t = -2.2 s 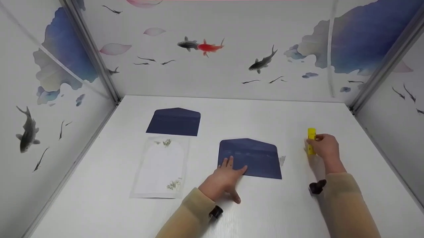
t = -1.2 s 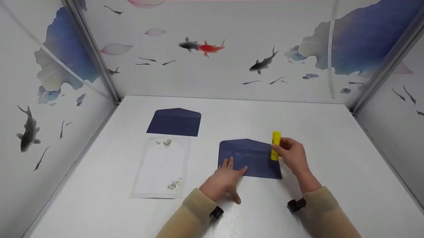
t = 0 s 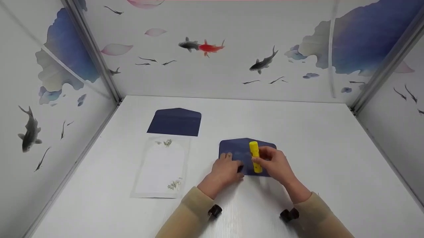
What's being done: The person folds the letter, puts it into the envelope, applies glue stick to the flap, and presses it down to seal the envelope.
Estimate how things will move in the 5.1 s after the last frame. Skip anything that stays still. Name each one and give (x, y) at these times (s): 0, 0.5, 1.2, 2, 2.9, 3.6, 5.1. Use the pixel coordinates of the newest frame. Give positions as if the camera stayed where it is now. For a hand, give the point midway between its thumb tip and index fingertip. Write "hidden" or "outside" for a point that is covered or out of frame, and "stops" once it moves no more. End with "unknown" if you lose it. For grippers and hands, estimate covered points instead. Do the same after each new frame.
yellow glue stick: (256, 159) (254, 159) (253, 163) (257, 169) (258, 163) (259, 163) (260, 154)
yellow glue stick cap: (254, 145) (246, 153) (246, 155) (246, 155) (233, 145) (210, 152) (205, 157)
left hand: (245, 169) (253, 152) (252, 156) (252, 157) (240, 146) (214, 151) (250, 155)
right hand: (256, 154) (255, 160) (253, 163) (253, 166) (256, 163) (257, 163) (261, 150)

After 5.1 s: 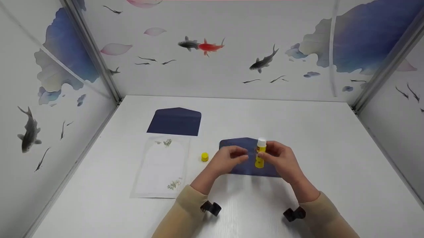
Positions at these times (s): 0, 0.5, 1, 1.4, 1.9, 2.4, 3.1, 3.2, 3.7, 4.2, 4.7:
left hand: (250, 155) (260, 161) (259, 165) (262, 162) (263, 162) (263, 163) (262, 164) (262, 163) (244, 171) (245, 178) (245, 179)

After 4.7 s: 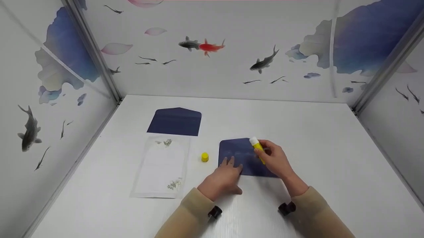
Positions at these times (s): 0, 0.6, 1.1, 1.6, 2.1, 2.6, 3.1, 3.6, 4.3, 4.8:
yellow glue stick: (260, 151) (237, 144) (229, 142) (225, 143) (227, 143) (234, 144) (241, 144) (249, 144) (260, 145) (268, 146)
right hand: (257, 146) (236, 145) (229, 143) (226, 145) (229, 145) (235, 146) (242, 147) (250, 147) (261, 148) (269, 148)

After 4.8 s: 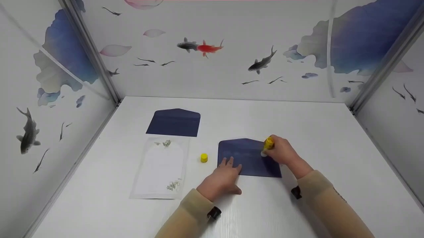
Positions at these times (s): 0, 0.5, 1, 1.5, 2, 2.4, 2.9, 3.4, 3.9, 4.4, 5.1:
yellow glue stick: (267, 146) (273, 146) (279, 146) (296, 139) (277, 142) (268, 145) (262, 146) (261, 148) (255, 153) stops
right hand: (268, 148) (273, 149) (279, 150) (292, 141) (276, 141) (267, 144) (262, 146) (260, 147) (255, 150) (257, 151) (258, 152)

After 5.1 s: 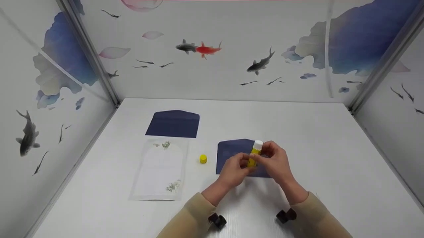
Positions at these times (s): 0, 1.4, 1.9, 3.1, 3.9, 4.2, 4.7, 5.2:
left hand: (257, 164) (258, 161) (258, 158) (258, 166) (254, 161) (234, 151) (211, 155) (208, 156)

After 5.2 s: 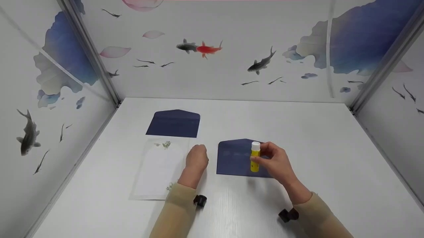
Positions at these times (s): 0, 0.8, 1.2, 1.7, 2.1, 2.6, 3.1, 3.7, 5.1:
yellow glue stick: (255, 157) (256, 159) (257, 159) (257, 161) (255, 161) (255, 162) (255, 160) (266, 154) (319, 152)
yellow glue stick cap: hidden (237, 150) (243, 153) (245, 156) (246, 157) (246, 158) (246, 156) (258, 149) (315, 141)
left hand: (208, 156) (241, 148) (246, 151) (249, 154) (250, 157) (250, 158) (250, 156) (238, 170) (239, 179)
right hand: (256, 154) (254, 159) (255, 160) (256, 159) (254, 160) (254, 161) (255, 160) (265, 155) (319, 147)

